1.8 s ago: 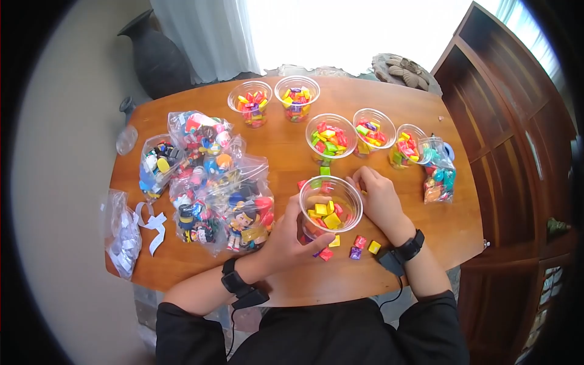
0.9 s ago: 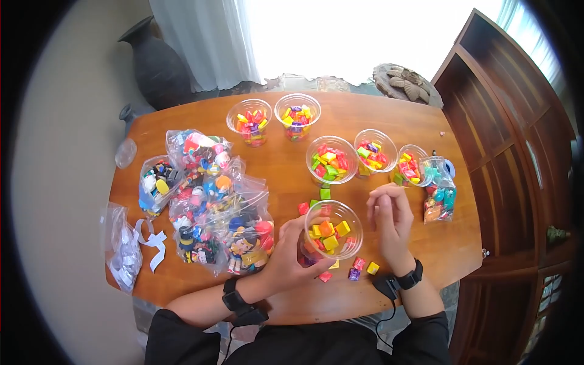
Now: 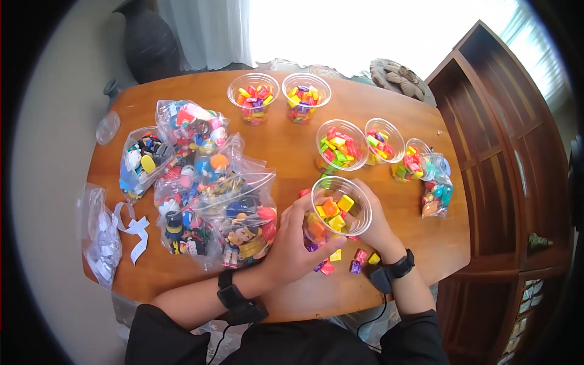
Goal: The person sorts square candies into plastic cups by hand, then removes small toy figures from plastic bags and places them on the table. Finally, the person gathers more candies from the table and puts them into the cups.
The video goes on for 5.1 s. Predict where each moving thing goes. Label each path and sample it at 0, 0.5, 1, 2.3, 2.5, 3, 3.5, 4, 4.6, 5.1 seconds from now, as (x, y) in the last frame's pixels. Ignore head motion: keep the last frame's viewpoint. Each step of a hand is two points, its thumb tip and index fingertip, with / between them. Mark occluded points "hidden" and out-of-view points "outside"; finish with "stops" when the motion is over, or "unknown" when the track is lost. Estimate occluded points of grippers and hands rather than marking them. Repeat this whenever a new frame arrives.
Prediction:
clear plastic cup of candies: (338, 210) (344, 230) (341, 229) (342, 239) stops
orange square candy: (330, 208) (332, 214) (333, 220) (335, 226) stops
red square candy: hidden (389, 193) (333, 237) (331, 242) (329, 245) (326, 246) stops
yellow square candy: hidden hidden hidden (359, 229) (335, 237) (333, 240) stops
red square candy: hidden hidden (323, 210) (323, 210) (323, 210) (323, 210) (332, 212) (360, 193) hidden hidden
left hand: (340, 243)/(319, 196) (343, 260)/(335, 205) (335, 261)/(326, 205) (335, 270)/(331, 210) stops
right hand: (333, 219)/(339, 196) (378, 195)/(384, 183) (356, 195)/(352, 182) (355, 230)/(353, 214) (365, 214)/(366, 190) (339, 237)/(332, 207) (336, 230)/(333, 210) (357, 203)/(366, 194) (353, 210)/(355, 192) (344, 251)/(337, 223)

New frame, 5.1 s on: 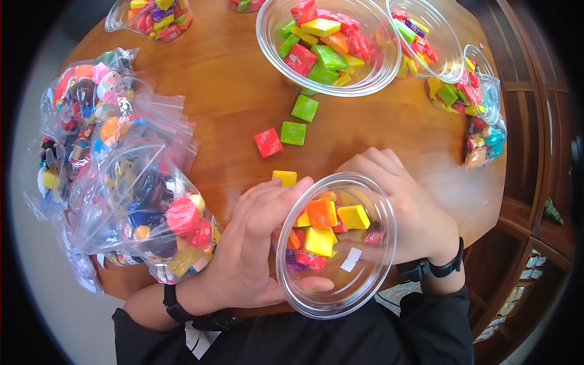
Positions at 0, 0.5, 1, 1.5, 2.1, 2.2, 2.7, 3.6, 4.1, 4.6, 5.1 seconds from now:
clear plastic cup of candies: (334, 244) (327, 240) (340, 246) (335, 243) (324, 240) (328, 245) (323, 245) (325, 244) (308, 229) (303, 225) (291, 211)
orange square candy: (321, 213) (315, 209) (327, 215) (319, 212) (315, 211) (318, 216) (312, 216) (312, 216) (295, 197) (290, 194) (270, 182)
red square candy: (312, 261) (309, 260) (312, 262) (311, 261) (308, 263) (307, 268) (301, 268) (302, 265) (298, 250) (292, 248) (282, 235)
yellow square candy: (319, 241) (313, 239) (320, 241) (316, 241) (312, 243) (313, 249) (308, 249) (306, 247) (295, 230) (292, 227) (278, 216)
red square candy: hidden (290, 210) hidden hidden (287, 211) (293, 216) (285, 218) (287, 214) (267, 202) (261, 200) (242, 195)
purple square candy: hidden hidden (432, 187) (338, 235) (332, 233) (333, 238) (325, 235) (326, 234) (311, 213) (307, 210) (291, 196)
yellow square candy: (285, 178) (285, 178) (285, 178) (285, 178) (305, 188) (308, 189) (326, 198) (339, 243) (326, 222) (323, 218) (308, 201)
left hand: (326, 286)/(307, 187) (326, 288)/(294, 186) (325, 282)/(316, 190) (324, 284)/(312, 191) (326, 292)/(295, 184) (326, 296)/(300, 186) (322, 299)/(297, 189) (324, 301)/(299, 182) (324, 282)/(284, 175) (324, 280)/(282, 172) (314, 256)/(244, 156)
right hand: (343, 243)/(331, 196) (343, 229)/(344, 190) (390, 198)/(413, 166) (351, 180)/(346, 149) (336, 219)/(322, 177) (336, 220)/(321, 179) (337, 215)/(333, 182) (382, 183)/(381, 158) (331, 246)/(322, 214) (319, 240)/(319, 194) (304, 242)/(304, 203)

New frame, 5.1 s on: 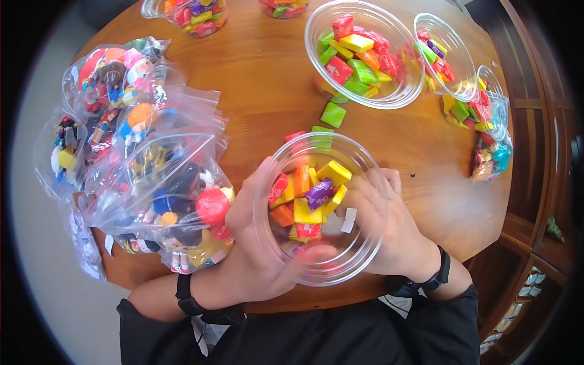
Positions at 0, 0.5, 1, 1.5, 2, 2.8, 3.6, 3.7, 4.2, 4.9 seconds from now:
clear plastic cup of candies: (318, 208) (321, 204) (305, 199) (322, 205) (335, 229) (337, 238) (346, 244) stops
orange square candy: (301, 180) (302, 177) (295, 170) (308, 176) (321, 198) (319, 206) (331, 217) (334, 223) (336, 218) (334, 216)
yellow square candy: (307, 212) (308, 208) (304, 204) (312, 208) (314, 223) (311, 233) (316, 248) (319, 253) (320, 249) (317, 247)
red square candy: (277, 189) (276, 189) (272, 184) (281, 188) (297, 210) (294, 217) hidden hidden hidden hidden
purple square candy: (319, 193) (319, 190) (312, 185) (323, 192) (336, 213) (331, 221) (338, 237) (341, 244) (342, 240) (341, 238)
yellow square candy: (335, 200) (336, 197) (330, 191) (340, 198) (347, 221) (340, 236) (339, 257) (341, 266) (342, 261) (341, 260)
orange square candy: hidden hidden (328, 212) (394, 167) (328, 238) (324, 244) (323, 265) stops
red square candy: (377, 213) (377, 213) (377, 213) (377, 213) (377, 213) (394, 179) (316, 228) (316, 233) (318, 229) (316, 227)
pair of green square candies: (328, 126) (328, 126) (328, 126) (328, 126) (328, 126) (328, 126) (327, 127) (327, 126) (333, 121) (365, 150)
left hand: (334, 253)/(281, 153) (335, 252)/(286, 154) (334, 246)/(278, 151) (340, 249)/(291, 151) (339, 264)/(294, 173) (340, 264)/(313, 175) (342, 275)/(312, 195) (341, 280)/(314, 198) (340, 277)/(315, 204) (339, 277)/(311, 199)
right hand: (322, 241)/(327, 202) (322, 239)/(334, 206) (338, 230)/(345, 198) (381, 177)/(388, 158) (423, 201)/(434, 178) (389, 193)/(402, 179) (340, 181)/(328, 133) (336, 178)/(319, 134) (345, 170)/(327, 133) (365, 174)/(376, 133)

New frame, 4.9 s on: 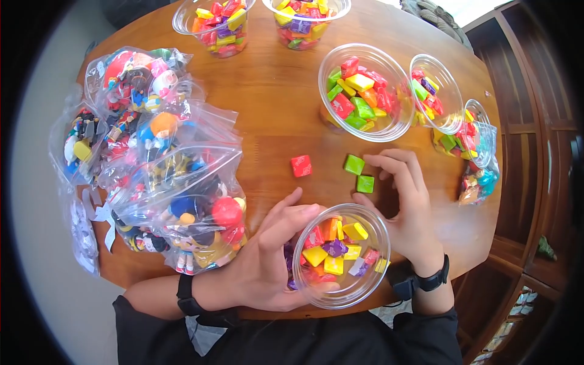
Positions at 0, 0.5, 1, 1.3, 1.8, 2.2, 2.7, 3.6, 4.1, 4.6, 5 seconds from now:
clear plastic cup of candies: (339, 255) (340, 254) (340, 253) (341, 254) (338, 260) (327, 237) (338, 250) (334, 243) stops
orange square candy: (329, 229) (330, 228) (330, 228) (333, 228) (331, 233) (319, 208) (331, 222) (326, 213) stops
purple square candy: (335, 248) (335, 248) (335, 247) (336, 247) (341, 247) (331, 223) (341, 236) (337, 228) stops
yellow square candy: (334, 266) (334, 265) (334, 264) (335, 264) (336, 266) (332, 243) (338, 256) hidden hidden hidden hidden
red square candy: (314, 237) (314, 237) (315, 237) (316, 236) (317, 240) (303, 219) (315, 231) (312, 222) stops
pair of green square candies: (360, 174) (356, 165) (364, 173) (408, 189) (320, 257) (312, 238) (320, 248) (319, 242) stops
yellow square candy: (352, 252) (352, 252) (352, 252) (352, 252) (352, 252) (377, 234) (413, 205) (348, 239) stops
red, yellow and purple candies: (371, 263) (371, 263) (371, 263) (371, 263) (371, 263) (371, 263) (371, 263) (372, 259) (368, 270) (387, 268) (384, 264)
right hand: (359, 195)/(370, 160) (353, 178)/(364, 154) (356, 185)/(369, 165) (376, 208)/(402, 179) (376, 218)/(379, 192) (363, 257)/(368, 232) (391, 227)/(417, 199) (378, 253)/(384, 237) (369, 276)/(360, 257) (394, 276)/(392, 261) (393, 273)/(385, 255)

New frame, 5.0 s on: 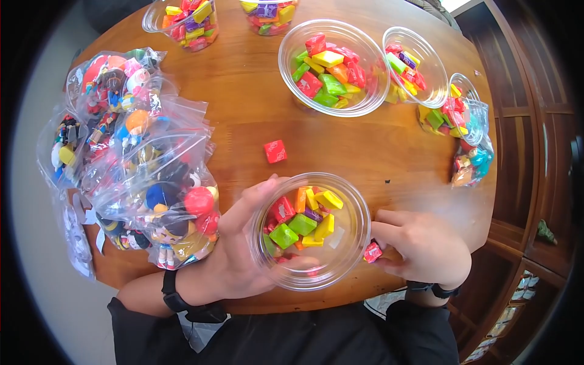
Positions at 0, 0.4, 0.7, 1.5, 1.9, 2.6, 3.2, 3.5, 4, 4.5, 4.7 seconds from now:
clear plastic cup of candies: (309, 231) (310, 230) (310, 231) (310, 231) (327, 252) (274, 222) (274, 217) (277, 216) (280, 216) (318, 241) (310, 233)
orange square candy: (300, 199) (301, 200) (300, 199) (301, 200) (318, 224) (273, 189) (271, 185) (273, 184) (275, 184) (310, 211) (304, 201)
purple square candy: (313, 215) (313, 214) (313, 215) (313, 215) (325, 239) (293, 210) (290, 204) (291, 203) (293, 203) (318, 225) hidden
pair of green square candies: (293, 231) (294, 230) (294, 230) (294, 231) (305, 251) hidden hidden hidden hidden hidden hidden
yellow square candy: (325, 227) (326, 226) (326, 226) (325, 227) (332, 252) hidden hidden hidden hidden hidden hidden
red, yellow and purple candies: (372, 252) (359, 241) (351, 225) (347, 219) (410, 193) (273, 234) (266, 229) (267, 228) (269, 227) (296, 245) (292, 238)
red and yellow candy pair: hidden hidden hidden hidden hidden hidden hidden hidden hidden (405, 245) (322, 219)
left hand: (315, 262)/(273, 181) (317, 264)/(277, 180) (318, 266)/(285, 182) (316, 264)/(277, 182) (318, 281)/(304, 200) (305, 268)/(218, 160) (302, 265)/(213, 156) (305, 263)/(224, 159) (305, 262)/(224, 158) (314, 270)/(300, 194) (320, 267)/(299, 187)
right hand: (383, 262)/(373, 243) (372, 252)/(367, 232) (363, 238)/(369, 218) (356, 226)/(358, 207) (394, 202)/(409, 177) (323, 248)/(320, 226) (308, 255)/(315, 237) (305, 268)/(299, 244) (314, 259)/(311, 236) (371, 247)/(407, 211) (364, 249)/(390, 209)

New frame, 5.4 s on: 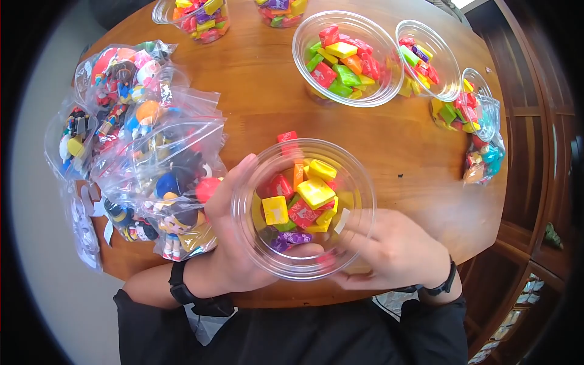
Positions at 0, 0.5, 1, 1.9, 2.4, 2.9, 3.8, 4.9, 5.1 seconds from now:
clear plastic cup of candies: (303, 208) (303, 207) (303, 207) (306, 212) (333, 236) (339, 277) (334, 268) (282, 189) (274, 189)
orange square candy: (298, 176) (297, 175) (297, 176) (300, 181) (322, 205) hidden hidden hidden hidden
red, yellow and purple candies: (290, 220) (289, 218) (289, 218) (291, 223) (311, 241) hidden hidden hidden hidden
red and yellow candy pair: (316, 193) (315, 191) (315, 191) (319, 197) (336, 220) hidden hidden hidden hidden
red and purple candy pair: hidden hidden (289, 278) (376, 180) (354, 232) (364, 273) (358, 267) (315, 173) (309, 171)
pair of red square candies: (288, 141) (288, 141) (288, 141) (288, 141) (288, 141) (288, 141) (333, 157) (274, 205) (267, 205)
left hand: (321, 246)/(260, 153) (323, 254)/(245, 152) (322, 254)/(246, 151) (324, 254)/(259, 151) (329, 270)/(286, 169) (329, 296)/(326, 221) (330, 286)/(331, 230) (312, 233)/(227, 136) (306, 234)/(213, 136)
right hand: (335, 265)/(329, 241) (294, 275)/(287, 247) (296, 279)/(290, 251) (373, 188)/(382, 172) (370, 242)/(397, 195) (327, 194)/(318, 167) (327, 172)/(338, 147) (309, 239)/(302, 221) (291, 248)/(280, 212)

